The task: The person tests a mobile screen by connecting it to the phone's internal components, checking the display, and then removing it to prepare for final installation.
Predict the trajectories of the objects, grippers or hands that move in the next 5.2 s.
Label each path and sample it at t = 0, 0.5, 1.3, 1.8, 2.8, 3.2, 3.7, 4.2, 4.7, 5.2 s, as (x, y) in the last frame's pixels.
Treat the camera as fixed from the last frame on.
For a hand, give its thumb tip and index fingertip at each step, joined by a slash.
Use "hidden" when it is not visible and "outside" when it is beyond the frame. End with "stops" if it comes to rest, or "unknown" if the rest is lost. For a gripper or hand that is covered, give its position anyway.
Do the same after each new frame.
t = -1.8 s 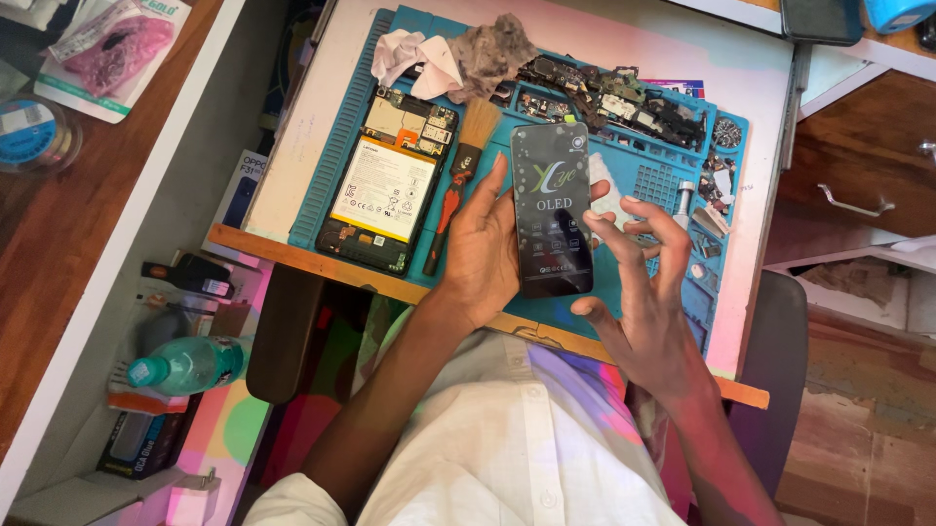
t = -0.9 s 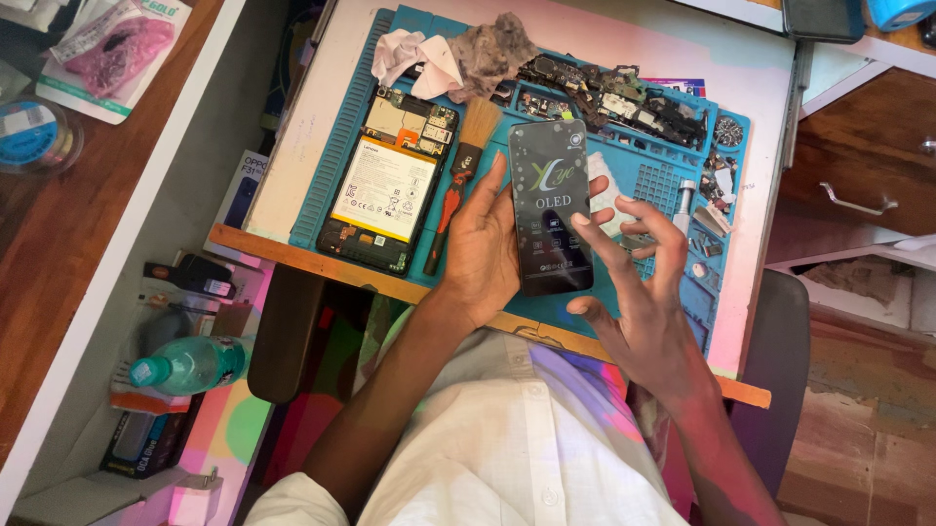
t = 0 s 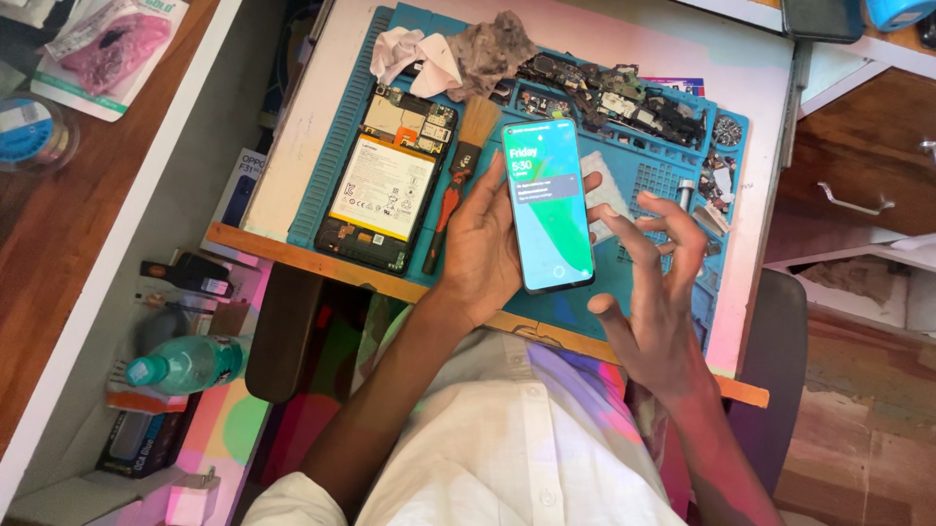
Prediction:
left hand: (493, 156)/(565, 143) (488, 154)/(559, 144) (488, 157)/(558, 153) (488, 155)/(560, 152) (487, 156)/(560, 154) (486, 157)/(559, 151) (483, 157)/(555, 156) (481, 157)/(551, 152) (494, 158)/(577, 159) (498, 158)/(582, 160)
right hand: (591, 301)/(611, 214) (561, 304)/(571, 265) (568, 292)/(564, 263) (570, 290)/(570, 261) (569, 291)/(577, 259) (568, 289)/(570, 261) (569, 288)/(568, 262) (567, 288)/(581, 255) (544, 326)/(576, 238) (582, 320)/(581, 245)

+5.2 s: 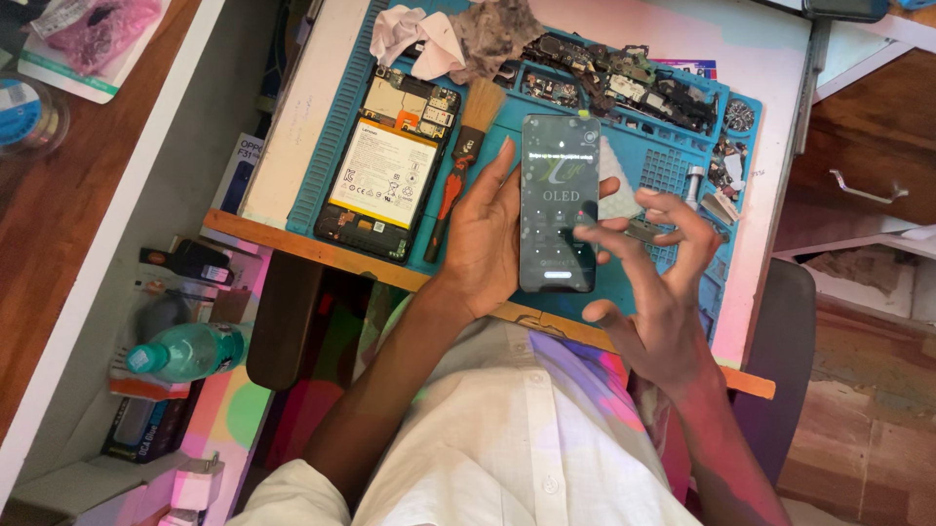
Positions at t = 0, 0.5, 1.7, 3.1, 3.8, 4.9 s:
left hand: (499, 143)/(586, 145) (515, 147)/(587, 150) (509, 155)/(583, 142) (506, 156)/(579, 141) (519, 164)/(592, 160) (526, 177)/(581, 137)
right hand: (584, 311)/(585, 234) (578, 305)/(569, 226) (587, 295)/(590, 213) (581, 272)/(594, 226) (554, 298)/(620, 198) (664, 250)/(655, 205)

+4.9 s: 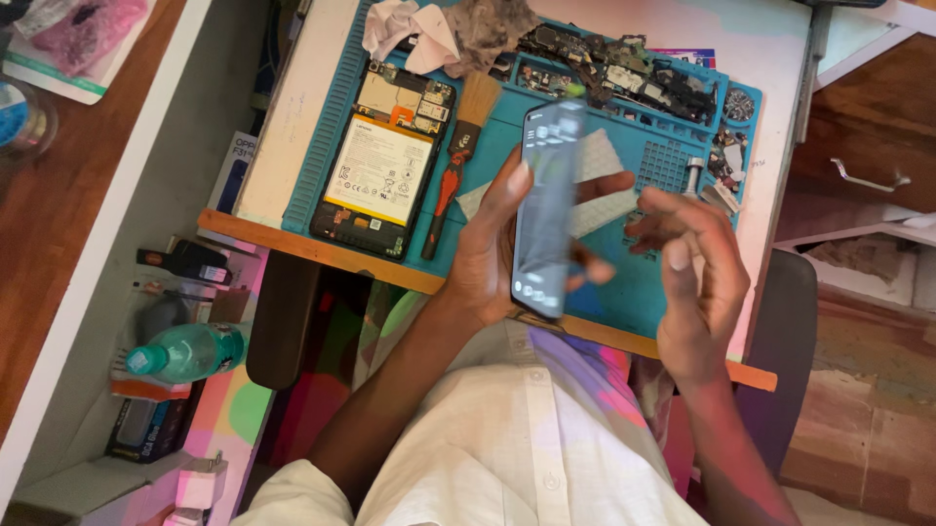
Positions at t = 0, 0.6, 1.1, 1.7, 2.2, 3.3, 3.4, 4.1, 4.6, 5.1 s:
open phone body with black and red battery: (572, 209) (520, 228) (529, 240) (536, 245) (489, 212) (486, 210) (489, 208) (538, 214) (536, 223) (541, 209)
left hand: (520, 169)/(577, 128) (479, 189)/(614, 172) (504, 216)/(628, 169) (523, 225)/(622, 219) (437, 159)/(591, 128) (441, 165)/(578, 108) (445, 164)/(584, 109) (563, 184)/(570, 116) (540, 185)/(550, 94) (496, 150)/(516, 87)
right hand: (663, 241)/(653, 196) (561, 218)/(582, 208) (564, 219)/(591, 200) (569, 213)/(598, 206) (599, 241)/(631, 234) (525, 296)/(524, 281) (525, 297)/(526, 282) (535, 284)/(544, 205) (542, 290)/(544, 211) (528, 275)/(562, 195)

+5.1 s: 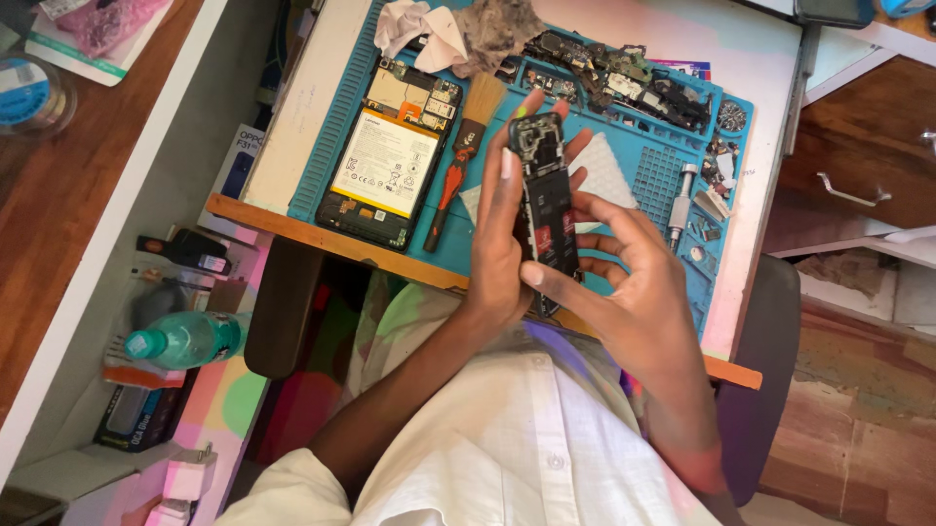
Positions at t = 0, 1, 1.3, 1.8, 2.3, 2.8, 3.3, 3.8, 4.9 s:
OLED replacement screen: hidden (577, 246) (573, 256) (576, 255) (574, 256) (579, 250) (572, 261) (574, 266) (675, 243)
left hand: (506, 153)/(526, 93) (586, 199)/(557, 132) (594, 206)/(555, 141) (596, 205)/(557, 150) (594, 205)/(556, 150) (534, 139)/(558, 139) (539, 151)/(568, 150) (533, 158)/(571, 151) (557, 168)/(567, 148)
right hand: (532, 276)/(567, 200) (630, 298)/(564, 244) (621, 312)/(564, 241) (623, 311)/(568, 244) (620, 312)/(566, 242) (634, 311)/(565, 255) (620, 318)/(552, 256) (620, 319)/(558, 257) (773, 315)/(613, 234)

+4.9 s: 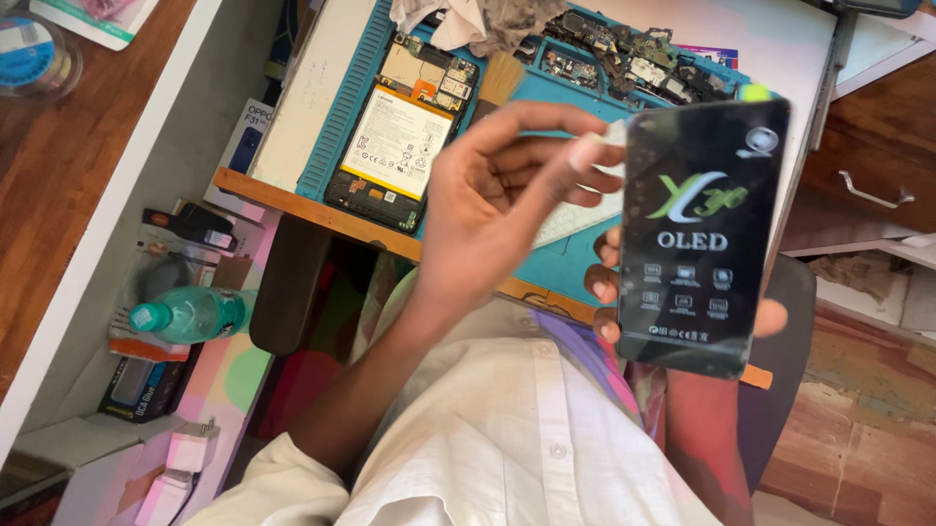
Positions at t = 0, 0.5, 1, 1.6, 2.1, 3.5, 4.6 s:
OLED replacement screen: (698, 237) (656, 263) (636, 285) (620, 310) (620, 260) (544, 218) (522, 212)
open phone body with black and red battery: hidden hidden (648, 278) (634, 299) (631, 258) (572, 216) (554, 212)
left hand: (582, 152)/(592, 133) (593, 168)/(595, 147) (581, 182)/(583, 172) (600, 244)/(583, 224) (618, 316)/(584, 175) (536, 121)/(590, 103) (488, 105)/(579, 86)
right hand: (792, 315)/(629, 226) (697, 356)/(607, 233) (668, 376)/(593, 265) (616, 400)/(582, 285) (611, 358)/(598, 245) (560, 271)/(568, 220) (535, 252)/(579, 200)

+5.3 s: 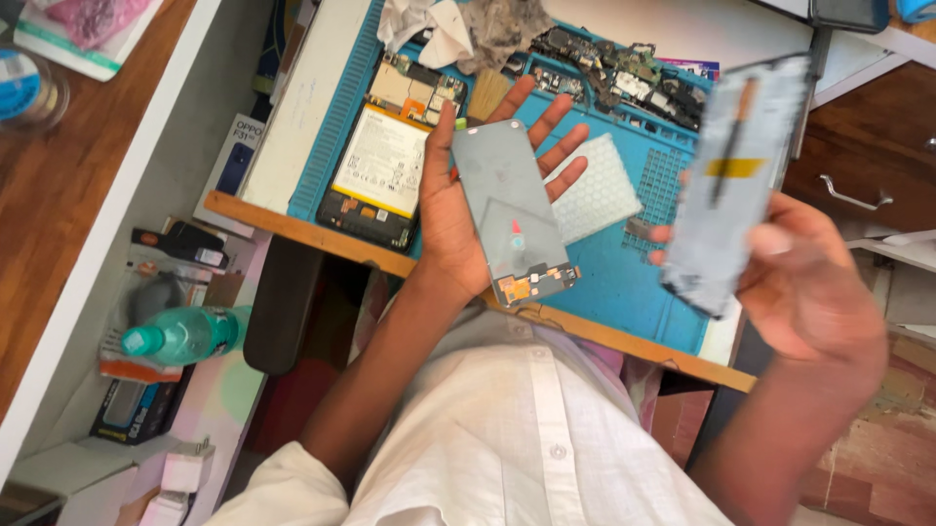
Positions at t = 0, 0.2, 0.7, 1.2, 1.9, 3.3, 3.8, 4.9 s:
OLED replacement screen: (512, 212) (511, 192) (527, 170) (539, 154) (538, 164) (514, 171) (512, 153) (501, 129)
open phone body with black and red battery: (734, 183) (755, 158) (678, 113) (670, 108) stops
clear backing film with red tab: (509, 202) (509, 182) (525, 161) (538, 146) (536, 156) (519, 155) (607, 145) hidden
left hand: (441, 105)/(531, 77) (447, 86)/(527, 52) (479, 69)/(548, 54) (513, 58)/(576, 56) (520, 65)/(581, 66) (513, 95)/(527, 88) (496, 66)/(530, 59) (458, 49)/(520, 39)
right hand: (740, 232)/(695, 191) (761, 187)/(732, 159) (669, 150)/(716, 90) (598, 159)/(606, 126) (555, 200)/(549, 169) (533, 201)/(536, 164) (620, 152)/(640, 122) (577, 184)/(598, 153)

